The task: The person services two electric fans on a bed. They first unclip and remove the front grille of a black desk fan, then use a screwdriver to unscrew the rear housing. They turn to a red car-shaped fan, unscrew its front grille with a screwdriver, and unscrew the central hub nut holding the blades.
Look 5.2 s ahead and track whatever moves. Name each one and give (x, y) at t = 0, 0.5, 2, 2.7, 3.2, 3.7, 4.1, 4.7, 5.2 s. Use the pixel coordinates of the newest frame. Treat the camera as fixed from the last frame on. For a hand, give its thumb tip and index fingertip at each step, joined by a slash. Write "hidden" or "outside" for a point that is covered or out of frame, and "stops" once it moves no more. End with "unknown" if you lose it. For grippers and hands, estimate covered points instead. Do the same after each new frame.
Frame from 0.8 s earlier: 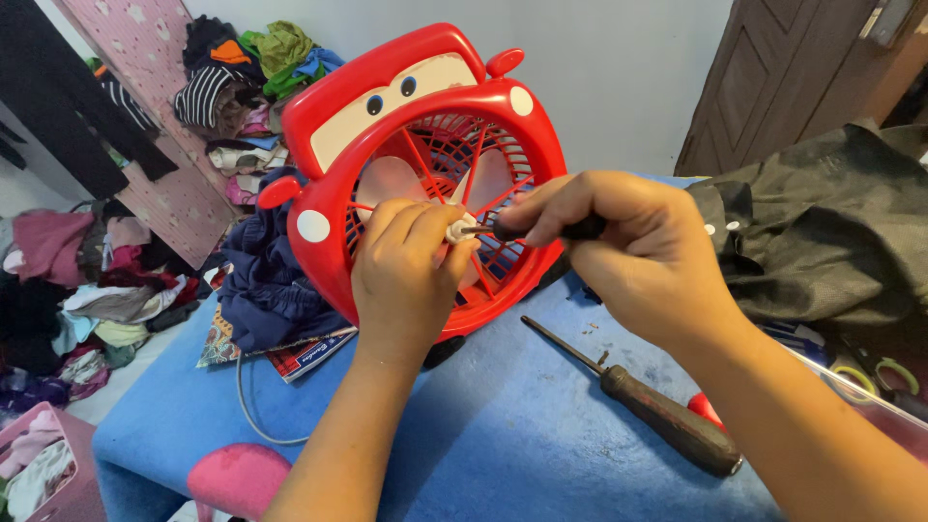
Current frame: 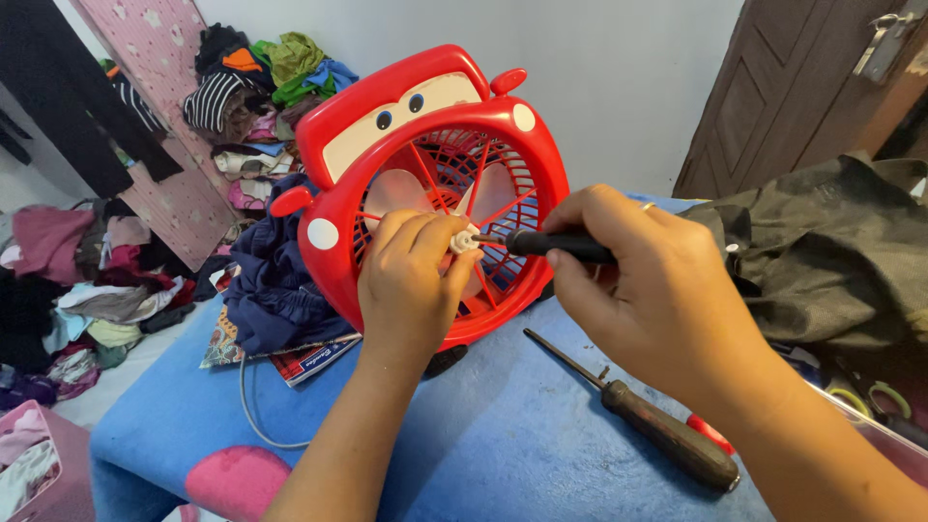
black-handled screwdriver: (548, 245) (536, 244) (536, 246) (537, 244) (535, 244) (535, 246) (524, 253) stops
right hand: (556, 258)/(563, 227) (543, 260)/(545, 230) (553, 256)/(532, 203) (587, 271)/(535, 251) (549, 250)/(535, 228) (557, 269)/(531, 249) (534, 267)/(535, 243) (549, 281)/(528, 263) (548, 284)/(537, 250)

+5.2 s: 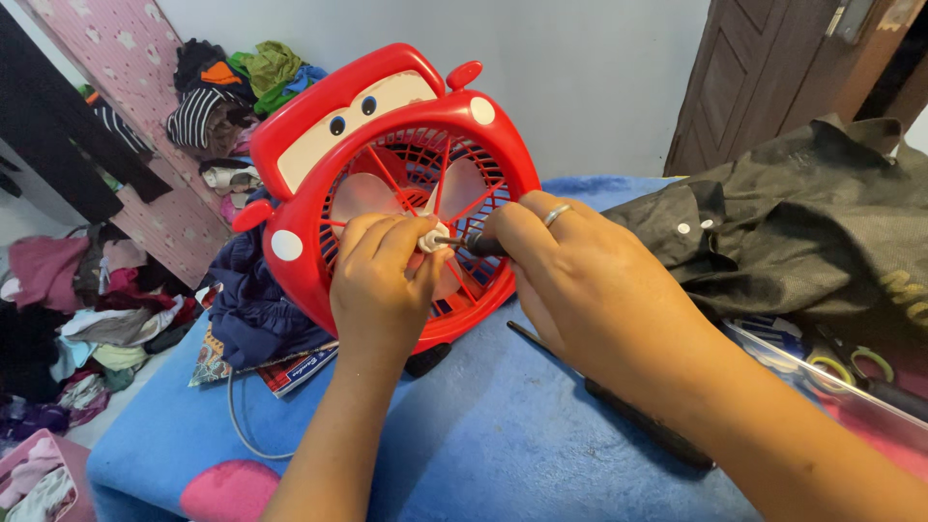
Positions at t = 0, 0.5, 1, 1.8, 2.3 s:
black-handled screwdriver: (489, 245) (494, 237) (532, 209) (475, 256) (495, 235)
right hand: (517, 275)/(501, 242) (532, 254)/(506, 229) (544, 197)/(567, 177) (487, 278)/(502, 254) (518, 240)/(518, 222)

